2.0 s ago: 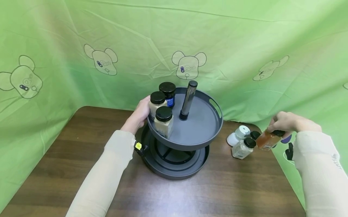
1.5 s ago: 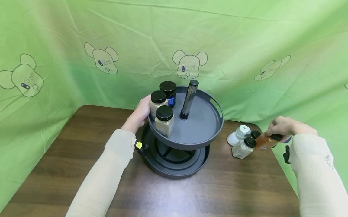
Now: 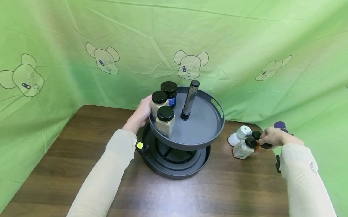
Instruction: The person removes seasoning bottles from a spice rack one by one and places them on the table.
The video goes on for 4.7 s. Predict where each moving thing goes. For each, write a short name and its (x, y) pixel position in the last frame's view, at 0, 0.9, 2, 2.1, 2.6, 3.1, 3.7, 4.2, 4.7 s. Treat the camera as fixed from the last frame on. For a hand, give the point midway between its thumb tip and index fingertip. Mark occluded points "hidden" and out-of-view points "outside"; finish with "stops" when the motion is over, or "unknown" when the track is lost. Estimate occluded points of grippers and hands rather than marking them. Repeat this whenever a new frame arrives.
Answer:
right hand: (265, 146) (264, 146) (262, 145) (263, 144) (266, 134) (261, 118) (248, 108) (236, 106) (197, 128)

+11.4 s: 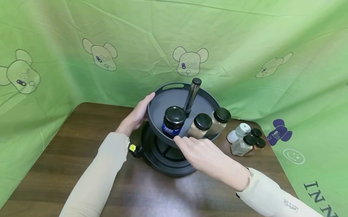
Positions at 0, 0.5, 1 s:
left hand: (159, 101) (159, 96) (161, 86)
right hand: (184, 143) (196, 146) (203, 147)

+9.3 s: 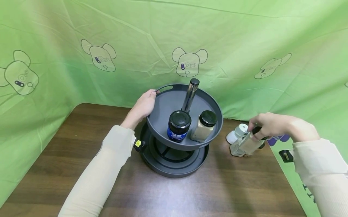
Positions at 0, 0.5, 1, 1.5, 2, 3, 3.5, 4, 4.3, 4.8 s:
beige spice bottle with black cap: (252, 142) (252, 146) (252, 149) (250, 152) (246, 154) (244, 158) (242, 158) stops
right hand: (256, 138) (257, 143) (256, 146) (254, 148) (252, 151) (250, 155) (248, 156) stops

